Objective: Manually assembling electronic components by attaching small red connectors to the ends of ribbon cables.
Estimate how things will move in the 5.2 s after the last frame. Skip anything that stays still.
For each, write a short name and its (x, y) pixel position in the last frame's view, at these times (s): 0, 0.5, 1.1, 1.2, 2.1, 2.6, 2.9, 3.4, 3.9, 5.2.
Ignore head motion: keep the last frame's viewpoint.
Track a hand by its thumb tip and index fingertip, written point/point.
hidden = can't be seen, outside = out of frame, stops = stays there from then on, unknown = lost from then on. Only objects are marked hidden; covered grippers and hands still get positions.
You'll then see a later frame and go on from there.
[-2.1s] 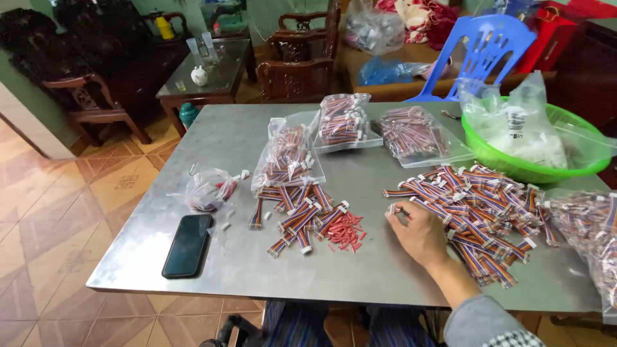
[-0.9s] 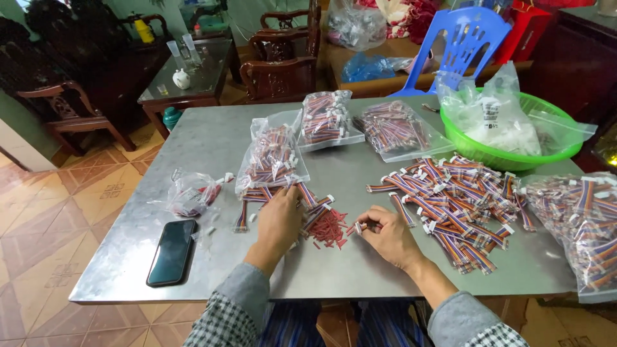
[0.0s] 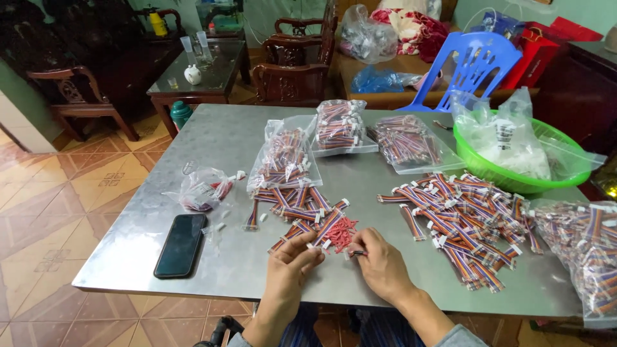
folded ribbon cable with white connector: (355, 253) (366, 241) (376, 239) (376, 239) (349, 266) (351, 254) (351, 256) (378, 248) (402, 241) (372, 264)
striped ribbon cable: (329, 227) (337, 231) (339, 227) (339, 228) (344, 249) (343, 250) (346, 252) (349, 250) hidden (422, 243)
left hand: (317, 251)/(315, 234) (314, 245)/(321, 237) (318, 243)/(319, 231) (318, 242)/(319, 231) (334, 251)/(336, 243) (336, 250)/(336, 245) (337, 254)/(338, 248) (338, 253)/(338, 247) (322, 225)/(322, 214) (332, 246)/(330, 238)
right hand: (365, 253)/(359, 252) (366, 244)/(356, 239) (372, 235)/(364, 233) (368, 237)/(363, 229) (342, 257)/(336, 243) (348, 255)/(350, 263) (348, 256)/(361, 267) (343, 257)/(351, 267) (397, 247)/(395, 230) (362, 255)/(353, 242)

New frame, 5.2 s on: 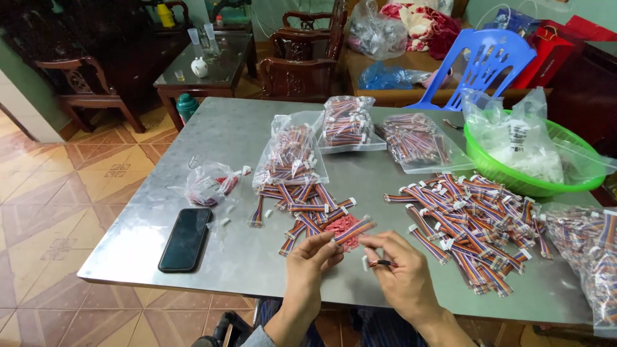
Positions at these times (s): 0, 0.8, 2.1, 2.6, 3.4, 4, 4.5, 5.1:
folded ribbon cable with white connector: (376, 263) (347, 271) (388, 241) (373, 238) (371, 265) (353, 269) (356, 252) (355, 252)
striped ribbon cable: (353, 231) (353, 250) hidden hidden hidden hidden hidden hidden
striped ribbon cable: hidden hidden hidden hidden (357, 235) (352, 250) stops
left hand: (335, 244)/(333, 235) (343, 250)/(347, 243) (326, 210)/(329, 203) (316, 185)/(316, 177) (336, 244)/(337, 231) (344, 249)/(349, 244) (345, 251)/(345, 243) (341, 248)/(342, 241)
right hand: (366, 253)/(357, 240) (339, 272)/(340, 241) (385, 244)/(377, 239) (380, 239)/(373, 235) (361, 256)/(358, 232) (351, 256)/(342, 240) (358, 254)/(366, 265) (356, 260)/(356, 253)

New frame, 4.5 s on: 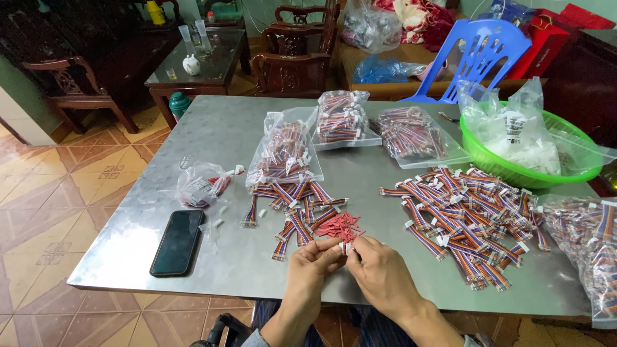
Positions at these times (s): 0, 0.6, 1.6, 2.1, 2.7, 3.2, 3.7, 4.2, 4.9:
folded ribbon cable with white connector: (352, 251) (351, 250) (362, 238) (389, 227) (354, 260) (357, 248) hidden hidden (360, 230)
striped ribbon cable: hidden hidden (291, 222) (313, 217) (350, 240) (347, 246) (354, 245) (401, 216) hidden
left hand: (340, 250)/(341, 241) (336, 247)/(337, 240) (300, 244)/(302, 238) (296, 223)/(294, 215) (335, 243)/(336, 235) (337, 245)/(339, 241) (343, 249)/(344, 242) (315, 218)/(297, 206) (315, 222)/(302, 184)
right hand: (354, 252)/(362, 263) (352, 259)/(352, 251) (373, 238)/(366, 236) (393, 231)/(379, 225) (356, 250)/(347, 232) (353, 250)/(353, 256) (350, 252)/(357, 263) (392, 238)/(413, 206) (364, 228)/(364, 232)

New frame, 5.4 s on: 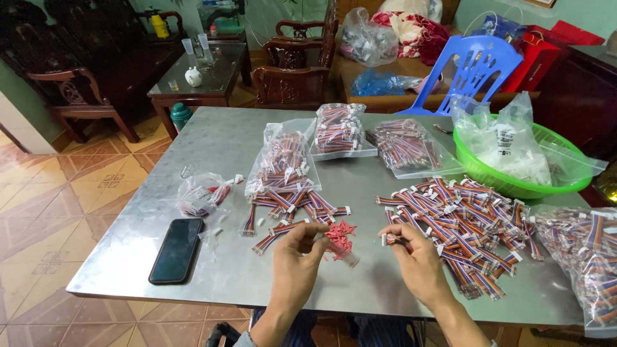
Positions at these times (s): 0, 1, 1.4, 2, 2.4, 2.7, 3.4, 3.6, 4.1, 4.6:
folded ribbon cable with white connector: (391, 239) (358, 270) (356, 258) (369, 246) (377, 239) (376, 246) (369, 240) (370, 234) (355, 229) (380, 244)
striped ribbon cable: (338, 251) (353, 250) (357, 253) (355, 253) hidden hidden hidden hidden hidden hidden
striped ribbon cable: hidden hidden hidden hidden hidden (306, 222) (312, 218) (307, 226) (312, 228) (333, 230)
left hand: (325, 239)/(331, 231) (340, 250)/(341, 242) (342, 252)/(345, 245) (347, 255)/(348, 251) (322, 241)/(327, 226) (303, 221)/(309, 211) (291, 219)/(293, 209) (294, 235)/(293, 221) (295, 235)/(295, 222) (312, 237)/(309, 231)
right hand: (394, 245)/(379, 237) (355, 259)/(348, 244) (345, 272)/(344, 250) (352, 259)/(359, 271) (378, 249)/(385, 251) (372, 251)/(364, 244) (364, 242)/(361, 245) (363, 238)/(361, 238) (356, 232)/(351, 234) (375, 247)/(366, 233)

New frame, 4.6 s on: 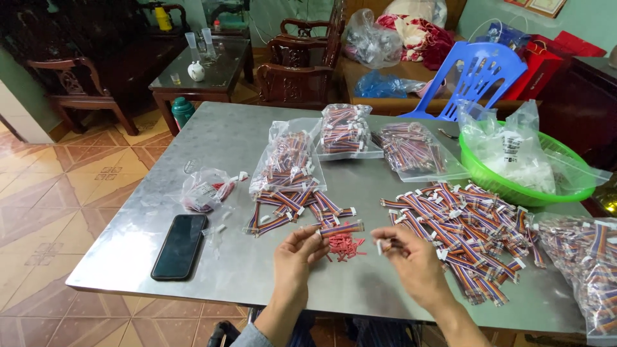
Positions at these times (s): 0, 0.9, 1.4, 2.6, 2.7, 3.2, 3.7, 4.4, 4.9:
folded ribbon cable with white connector: (388, 246) (366, 269) (360, 271) hidden hidden hidden (369, 252) (395, 254) (370, 274)
striped ribbon cable: (340, 229) (357, 250) (353, 254) (360, 255) (358, 254) (408, 233) hidden hidden hidden
striped ribbon cable: hidden hidden hidden (279, 222) (279, 222) (279, 222) (292, 222) (318, 219) (363, 253)
left hand: (319, 236)/(316, 230) (344, 250)/(345, 244) (345, 254)/(348, 248) (349, 259)/(350, 252) (349, 259)/(350, 253) (284, 230)/(283, 215) (290, 234)/(293, 221) (300, 212)/(307, 208) (349, 254)/(351, 243)
right hand: (382, 248)/(373, 234) (362, 261)/(355, 240) (361, 268)/(345, 245) (355, 261)/(364, 274) (356, 262)/(363, 274) (406, 248)/(417, 225) (366, 255)/(360, 251) (391, 250)/(381, 249) (365, 262)/(361, 247)

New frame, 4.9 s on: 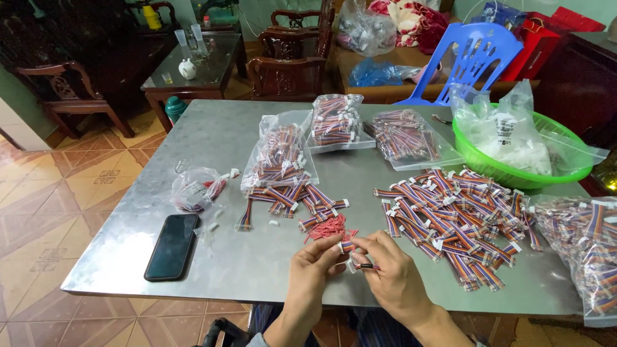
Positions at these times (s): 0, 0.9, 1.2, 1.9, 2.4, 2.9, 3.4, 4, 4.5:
folded ribbon cable with white connector: (361, 266) hidden hidden (375, 249) (329, 252) (359, 253) (359, 263) (359, 254) hidden
striped ribbon cable: hidden hidden hidden (282, 191) (262, 206) (322, 224) (352, 245) (348, 252) (352, 250)
left hand: (339, 247)/(343, 236) (346, 253)/(347, 247) (346, 251)/(348, 246) (285, 206)/(286, 209) (248, 226)/(253, 220) (301, 231)/(300, 224) (341, 245)/(342, 238) (340, 249)/(341, 243) (345, 256)/(346, 250)
right hand: (355, 255)/(350, 240) (355, 255)/(366, 266) (351, 255)/(360, 265) (371, 253)/(367, 251) (325, 255)/(320, 250) (357, 249)/(345, 241) (359, 255)/(348, 238) (357, 254)/(367, 267) (349, 259)/(357, 270)

